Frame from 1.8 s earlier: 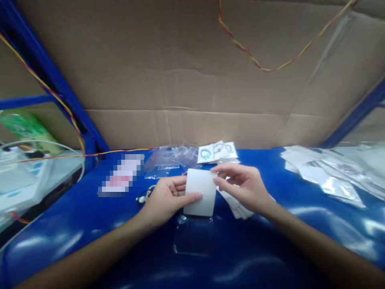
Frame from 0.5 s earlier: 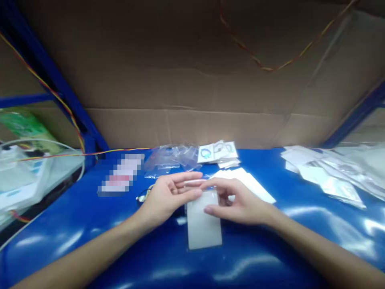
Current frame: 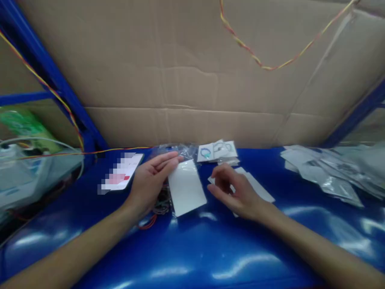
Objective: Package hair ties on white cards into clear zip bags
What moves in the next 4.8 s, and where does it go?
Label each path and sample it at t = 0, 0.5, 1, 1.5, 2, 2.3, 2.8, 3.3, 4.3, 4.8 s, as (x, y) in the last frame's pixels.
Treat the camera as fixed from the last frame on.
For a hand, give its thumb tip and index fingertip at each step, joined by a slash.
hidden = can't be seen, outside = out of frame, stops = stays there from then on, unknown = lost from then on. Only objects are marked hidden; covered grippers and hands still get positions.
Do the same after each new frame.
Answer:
white card: (186, 188) (175, 183) (174, 185) (175, 189) (186, 218) (190, 215) (192, 216) (194, 216) (188, 223) (177, 216)
clear zip bag: (186, 188) (175, 183) (174, 185) (175, 188) (185, 216) (189, 213) (191, 214) (194, 213) (188, 220) (177, 214)
dark hair tie with red bead: hidden hidden hidden (201, 185) (218, 164) (216, 174) (211, 170) (208, 173) (215, 171) (219, 177)
left hand: (180, 160)/(179, 154) (169, 155)/(168, 149) (173, 157)/(171, 150) (176, 159)/(174, 153) (199, 187)/(201, 177) (199, 186)/(201, 176) (200, 188)/(200, 175) (201, 190)/(199, 174) (199, 184)/(201, 179) (194, 176)/(194, 168)
right hand: (210, 189)/(210, 182) (186, 245)/(170, 214) (194, 226)/(183, 215) (206, 186)/(202, 181) (218, 167)/(222, 155) (218, 166)/(219, 166) (216, 177)/(213, 171) (215, 179)/(212, 174) (217, 167)/(217, 164) (220, 162)/(214, 165)

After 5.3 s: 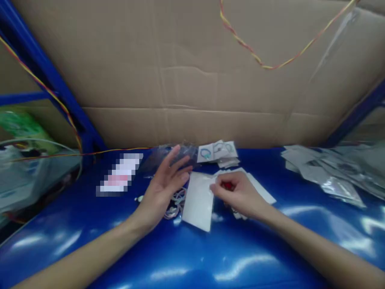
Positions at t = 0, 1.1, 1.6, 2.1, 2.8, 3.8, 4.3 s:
white card: (200, 201) (196, 181) (204, 204) (210, 216) (210, 226) (204, 221) (194, 231)
clear zip bag: (200, 201) (196, 181) (205, 202) (211, 214) (210, 224) (204, 220) (194, 230)
dark hair tie with red bead: (227, 185) (230, 182) (231, 189) (217, 175) (212, 184) (204, 182) (202, 186)
left hand: (190, 174)/(179, 149) (195, 175)/(191, 169) (202, 183)/(199, 171) (205, 193)/(202, 183) (210, 201)/(206, 197) (204, 192)/(201, 194) (202, 187)/(199, 189)
right hand: (209, 187)/(223, 200) (211, 185)/(215, 180) (224, 173)/(215, 182) (213, 179)/(219, 175) (214, 182)/(217, 178) (210, 194)/(206, 191) (206, 199)/(202, 193)

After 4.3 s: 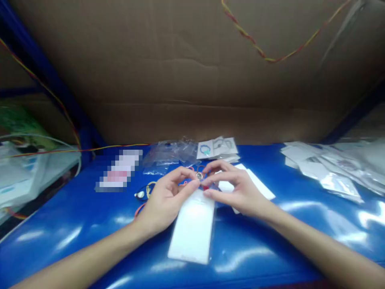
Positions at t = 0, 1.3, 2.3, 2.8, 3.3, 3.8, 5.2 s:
white card: (193, 226) (191, 219) (192, 220) (193, 214) (187, 219) (190, 219) (207, 218)
clear zip bag: (193, 224) (191, 218) (192, 218) (193, 212) (187, 218) (190, 217) (207, 217)
dark hair tie with red bead: (202, 181) (201, 179) (199, 184) (201, 188) (199, 193) (200, 199) (207, 200)
left hand: (202, 182)/(198, 184) (197, 179)/(194, 179) (196, 178)/(193, 178) (196, 178)/(192, 179) (195, 178)/(192, 179) (198, 181)/(193, 181) (205, 190)/(204, 183)
right hand: (205, 194)/(201, 187) (204, 193)/(201, 184) (204, 197)/(199, 191) (202, 203)/(204, 193) (202, 201)/(197, 189) (200, 215)/(203, 206) (204, 187)/(205, 179)

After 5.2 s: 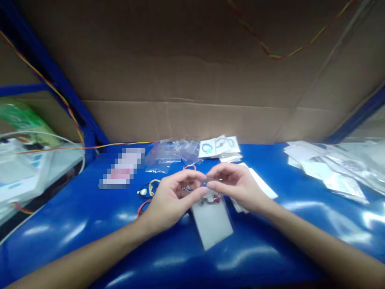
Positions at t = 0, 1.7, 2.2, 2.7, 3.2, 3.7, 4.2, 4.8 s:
white card: (211, 217) (208, 204) (210, 203) (211, 203) (209, 187) (205, 197) (206, 191) (204, 186)
clear zip bag: (211, 215) (208, 203) (210, 201) (209, 202) (209, 186) (205, 192) (206, 190) (204, 185)
dark hair tie with red bead: (210, 198) (207, 188) (205, 187) (202, 194) (207, 179) (205, 186) (206, 183) (204, 179)
left hand: (208, 189)/(207, 181) (202, 181)/(205, 180) (201, 178)/(203, 179) (199, 177)/(209, 193) (200, 173)/(189, 158) (200, 176)/(192, 166) (202, 174)/(201, 163) (199, 168)/(199, 162)
right hand: (208, 185)/(208, 178) (205, 201)/(199, 181) (205, 194)/(202, 173) (205, 194)/(199, 167) (212, 173)/(211, 169) (215, 168)/(225, 161) (212, 174)/(208, 164) (215, 168)/(209, 159)

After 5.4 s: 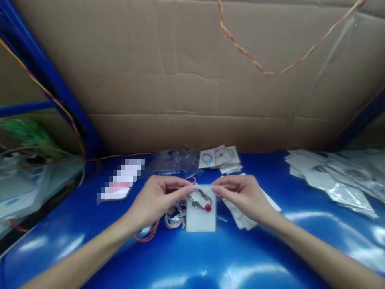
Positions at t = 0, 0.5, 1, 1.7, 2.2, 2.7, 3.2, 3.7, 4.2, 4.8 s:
white card: (201, 209) (203, 211) (204, 218) (215, 158) (228, 155) (214, 159) stops
clear zip bag: (201, 209) (203, 211) (204, 218) (215, 158) (228, 155) (214, 159) stops
dark hair tie with red bead: (201, 200) (203, 201) (204, 204) (212, 150) (225, 150) (212, 155) stops
clear zip bag: hidden hidden hidden hidden hidden hidden hidden hidden (178, 166) (174, 153)
left hand: (196, 188)/(199, 190) (197, 187)/(193, 195) (201, 193)/(203, 199) (197, 188)/(197, 180) (203, 226)/(205, 220) (193, 195)/(194, 189) (199, 198)/(199, 183) (199, 196)/(199, 185) (173, 171)/(177, 168) (168, 159)/(166, 155)
right hand: (212, 189)/(210, 190) (214, 187)/(216, 194) (212, 190)/(210, 201) (227, 168)/(224, 165) (236, 154)/(239, 156) (221, 208)/(223, 183) (220, 208)/(223, 184) (220, 204)/(223, 185) (223, 195)/(222, 175) (219, 189)/(218, 170)

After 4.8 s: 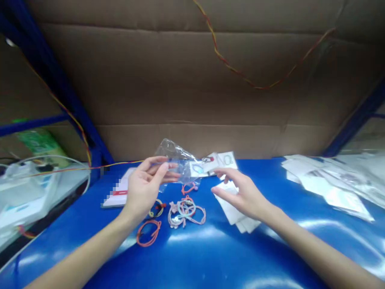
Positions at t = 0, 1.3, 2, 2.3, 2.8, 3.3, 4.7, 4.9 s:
clear zip bag: (174, 159) (194, 236) (200, 239) (197, 218) (194, 227) (193, 227) (189, 229) (187, 230)
white card: (227, 200) (227, 200) (227, 200) (227, 200) (228, 201) (231, 192) (215, 171) (213, 174)
left hand: (169, 164)/(167, 161) (204, 206)/(190, 188) (205, 216)/(210, 200) (204, 210)/(203, 195) (201, 203)/(200, 195) (201, 208)/(198, 195) (198, 204)/(196, 192) (199, 207)/(197, 192)
right hand: (213, 190)/(213, 174) (221, 182)/(209, 176) (211, 200)/(214, 184) (218, 182)/(217, 181) (222, 205)/(223, 183) (224, 181)/(227, 166) (222, 177)/(217, 174) (221, 180)/(220, 174)

